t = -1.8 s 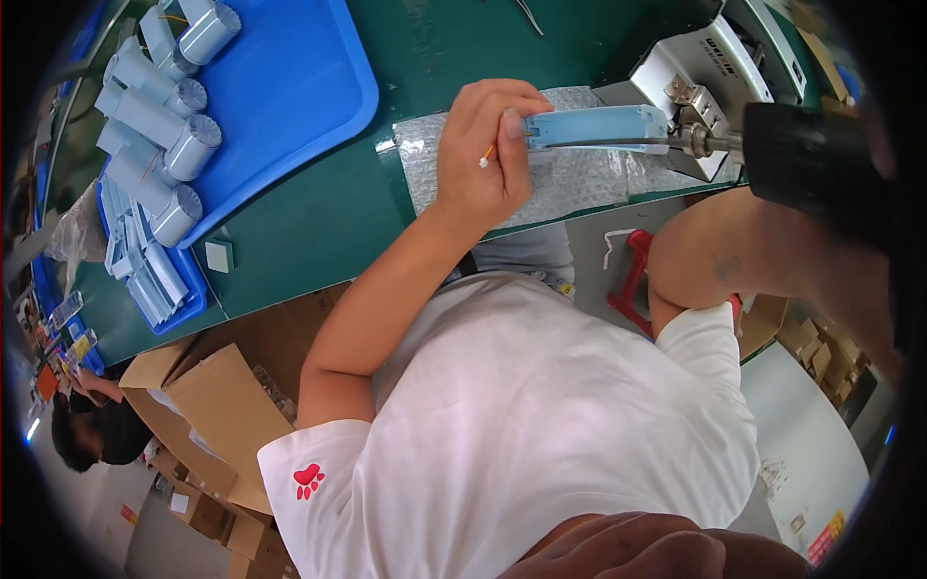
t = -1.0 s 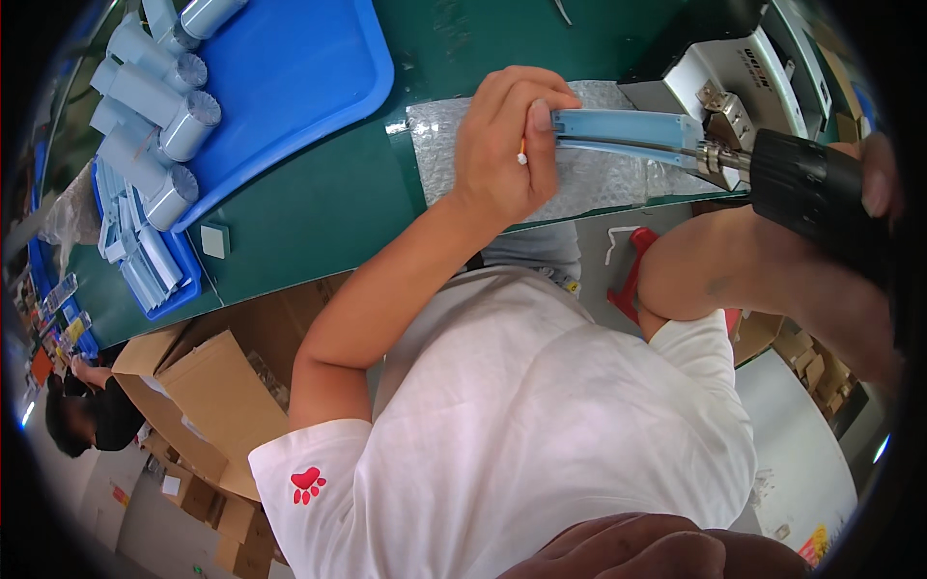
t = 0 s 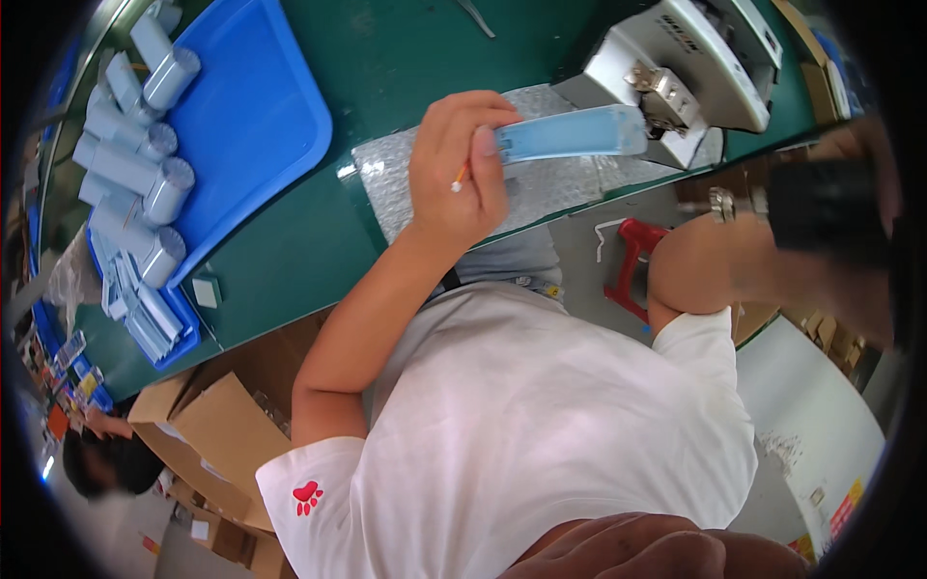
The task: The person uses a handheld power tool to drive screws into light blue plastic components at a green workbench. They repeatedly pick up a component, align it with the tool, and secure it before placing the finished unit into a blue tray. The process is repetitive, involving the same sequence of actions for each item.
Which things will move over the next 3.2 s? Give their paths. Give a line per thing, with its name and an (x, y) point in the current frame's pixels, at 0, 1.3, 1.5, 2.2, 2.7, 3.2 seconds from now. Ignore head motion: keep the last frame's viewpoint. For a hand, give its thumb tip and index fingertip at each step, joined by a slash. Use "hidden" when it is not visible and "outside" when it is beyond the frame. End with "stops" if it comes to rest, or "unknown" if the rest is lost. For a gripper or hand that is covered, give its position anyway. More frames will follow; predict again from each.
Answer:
black electric screwdriver: (823, 207) (767, 125) (785, 127) (852, 124) (864, 157) (871, 155)
light blue plastic component: (553, 136) (553, 128) (546, 122) outside outside outside

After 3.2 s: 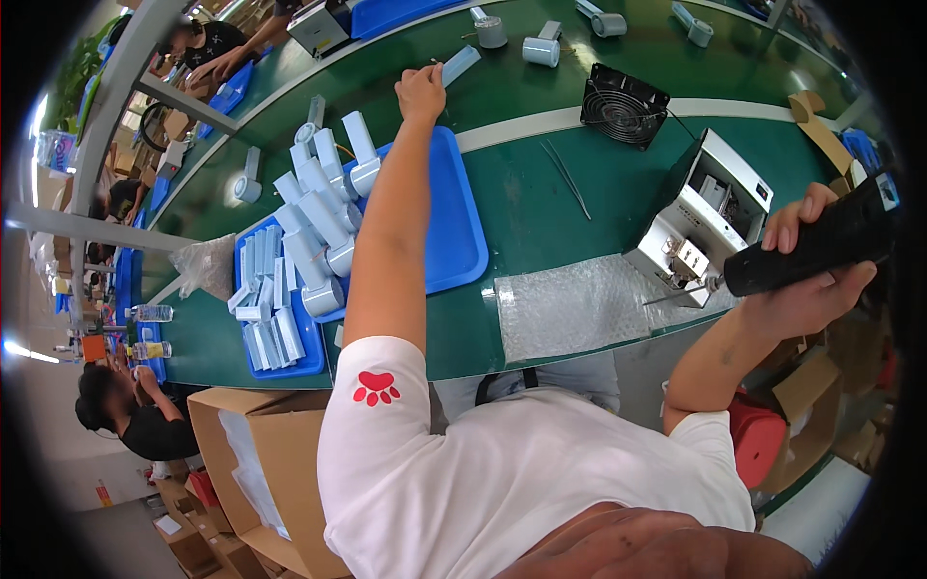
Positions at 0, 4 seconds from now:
light blue plastic component: (452, 69) (609, 286)
left hand: (447, 71)/(439, 67) (573, 274)/(589, 274)

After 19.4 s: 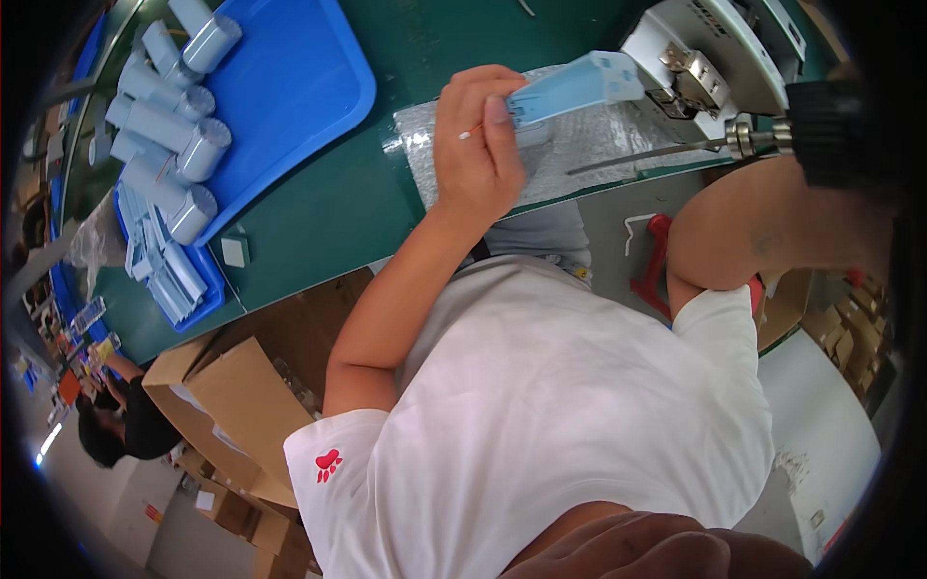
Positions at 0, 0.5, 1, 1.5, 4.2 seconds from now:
black electric screwdriver: hidden hidden (777, 119) hidden (736, 30)
light blue plastic component: (562, 91) (582, 111) (587, 117) (522, 37) hidden
light blue plastic component: hidden hidden hidden outside (534, 78)
left hand: (499, 97)/(519, 90) (515, 102)/(535, 98) (511, 103)/(536, 98) (458, 40)/(472, 40) (495, 93)/(519, 86)

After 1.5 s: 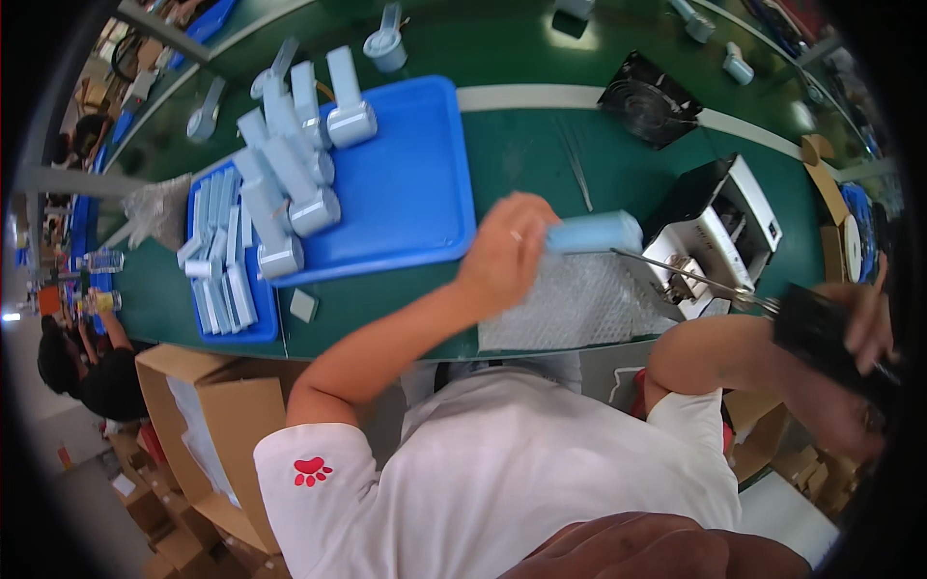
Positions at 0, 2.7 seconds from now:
black electric screwdriver: (823, 333) (702, 272)
light blue plastic component: (385, 42) (586, 280)
left hand: (542, 225)/(550, 225) (553, 268)/(569, 266)

